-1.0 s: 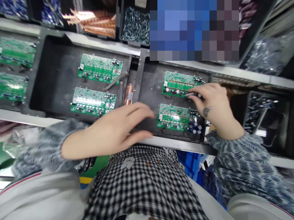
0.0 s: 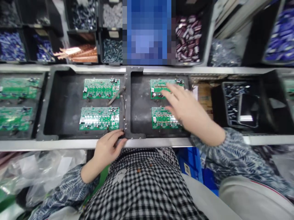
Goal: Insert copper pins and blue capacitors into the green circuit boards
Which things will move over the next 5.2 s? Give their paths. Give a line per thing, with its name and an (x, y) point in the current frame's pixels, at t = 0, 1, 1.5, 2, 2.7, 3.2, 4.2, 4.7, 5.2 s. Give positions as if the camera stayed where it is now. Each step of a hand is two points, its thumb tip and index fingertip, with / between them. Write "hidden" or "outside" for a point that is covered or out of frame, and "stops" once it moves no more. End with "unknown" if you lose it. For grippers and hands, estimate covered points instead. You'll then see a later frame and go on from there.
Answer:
black tray with two circuit boards: (160, 104) (249, 102) hidden hidden hidden hidden hidden hidden hidden
black tray with two circuit boards: (84, 103) (168, 103) (148, 100) stops
left hand: (124, 137)/(124, 133) (134, 131)/(136, 132) (124, 70)/(123, 65) (117, 14)/(116, 24) (171, 89)/(170, 92) (169, 98)/(167, 99) (167, 94)/(167, 93) (167, 102)/(164, 105) (143, 121)/(143, 122)
right hand: (165, 106)/(159, 93) (228, 126)/(227, 113) (206, 119)/(213, 105) (180, 122)/(181, 116) (175, 91)/(172, 80) (177, 82)/(178, 84) (172, 83)/(174, 86) (172, 102)/(173, 103) (176, 111)/(177, 113)

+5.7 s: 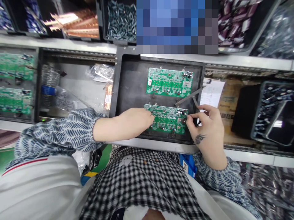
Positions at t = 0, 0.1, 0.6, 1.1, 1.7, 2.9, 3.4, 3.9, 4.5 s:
left hand: (146, 123)/(147, 124) (144, 123)/(146, 124) (151, 42)/(148, 51) (127, 30)/(132, 26) (181, 53)/(177, 61) (146, 16)/(154, 23) (177, 88)/(178, 93) (146, 49)/(145, 54) (88, 9)/(84, 17)
right hand: (188, 116)/(188, 119) (188, 116)/(187, 119) (212, 96)/(210, 91) (204, 96)/(202, 97) (192, 94)/(195, 82) (194, 78)/(192, 78) (190, 83)/(190, 75) (196, 111)/(193, 111) (192, 114)/(190, 115)

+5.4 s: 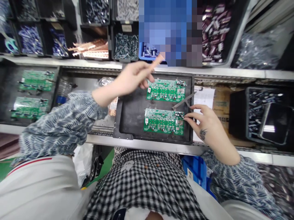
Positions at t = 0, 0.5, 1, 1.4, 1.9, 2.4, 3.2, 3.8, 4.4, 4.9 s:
copper pin strip: (156, 62) (171, 87) (160, 83) (160, 88) (163, 94) stops
copper pin strip: (158, 61) (171, 80) (150, 68) (143, 75) (159, 70) (161, 88) stops
copper pin strip: (158, 59) (170, 76) (150, 64) (144, 64) (149, 62) (155, 60) (141, 79) (164, 113) (162, 120) (162, 122)
copper pin strip: hidden hidden hidden hidden hidden hidden hidden hidden (128, 58) (175, 108)
left hand: (151, 69)/(152, 72) (166, 85)/(163, 89) (145, 71)/(145, 74) (137, 71)/(142, 73) (151, 77)/(154, 73) (149, 72)/(152, 72) (137, 78)/(138, 75) (109, 48)/(105, 46) (122, 65)/(120, 68) (173, 118)/(167, 119)
right hand: (185, 117)/(184, 117) (178, 83)/(178, 83) (160, 85)/(156, 86) (160, 88)/(155, 89) (159, 83)/(154, 80) (172, 95)/(168, 97) (171, 97)/(168, 98) (172, 116)/(168, 115) (168, 122)/(161, 118) (179, 108)/(182, 108)

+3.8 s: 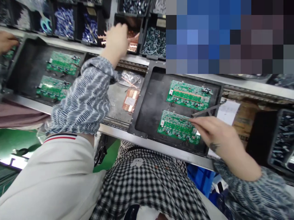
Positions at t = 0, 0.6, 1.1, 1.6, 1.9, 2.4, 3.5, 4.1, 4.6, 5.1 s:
copper pin strip: (184, 119) (180, 125) (179, 127) stops
copper pin strip: hidden (159, 54) (201, 116) (178, 124) (177, 124) (180, 124) stops
left hand: (139, 40)/(136, 38) (151, 61)/(149, 63) (199, 126)/(191, 126) unknown
right hand: (194, 124)/(188, 121) (186, 128)/(179, 123) (211, 118)/(213, 118) (177, 132)/(170, 131) (176, 132)/(169, 132) (189, 94)/(187, 94) (186, 93)/(186, 95) (187, 94)/(184, 94) (190, 94)/(187, 94) (192, 102)/(191, 102)

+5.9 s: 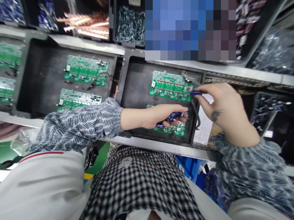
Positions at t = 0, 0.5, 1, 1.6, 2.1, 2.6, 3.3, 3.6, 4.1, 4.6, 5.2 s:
blue capacitor: (196, 93) (189, 90) stops
blue capacitor: hidden hidden (186, 108) (188, 96) stops
blue capacitor: hidden hidden hidden (183, 114) (184, 110) (195, 92) (193, 93) stops
blue capacitor: hidden hidden hidden hidden hidden hidden (180, 116) (181, 129) (195, 96) stops
blue capacitor: hidden hidden hidden hidden hidden hidden hidden hidden (167, 147) (173, 143) (174, 141)
left hand: (189, 109)/(186, 118) (196, 116)/(187, 122) (187, 109)/(186, 111) (186, 108)/(186, 114) (187, 101)/(183, 110) (187, 112)/(183, 114) (187, 123)/(181, 119) (187, 138)/(180, 131) (180, 157)/(173, 150) (181, 144)/(172, 146) (176, 138)/(172, 143)
right hand: (195, 96)/(192, 93) (191, 89)/(187, 89) (187, 106)/(185, 103) (191, 97)/(190, 98) (184, 110)/(183, 105) (195, 93)/(193, 94) (196, 110)/(196, 95) (186, 130)/(178, 127) (195, 100)/(196, 98) stops

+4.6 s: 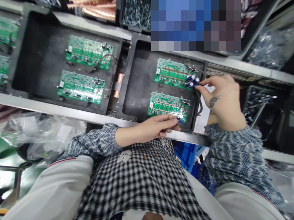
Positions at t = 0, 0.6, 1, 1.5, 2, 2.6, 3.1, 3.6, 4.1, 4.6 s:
blue capacitor: (195, 85) (195, 85) (209, 88) stops
blue capacitor: (178, 120) (178, 122) (177, 120) (185, 113) (198, 111) (198, 114) stops
blue capacitor: hidden hidden hidden (181, 89) (210, 99) (219, 135) (199, 122) stops
blue capacitor: hidden hidden hidden hidden hidden hidden hidden hidden (225, 119) (206, 119)
left hand: (186, 119)/(177, 125) (179, 119)/(175, 124) (184, 116)/(175, 123) (183, 95)/(193, 88) (214, 92)/(209, 101) (218, 131)/(211, 125) (186, 34)/(193, 26) (207, 22)/(209, 21) (217, 72)/(218, 71) (183, 31)/(187, 28)
right hand: (196, 87)/(197, 86) (196, 87)/(198, 87) (188, 98)/(189, 92) (186, 113)/(183, 110) (202, 117)/(194, 113) (208, 130)/(212, 127) (199, 124)/(199, 122) (197, 127)/(196, 121) (217, 119)/(220, 113) (207, 121)/(207, 113)

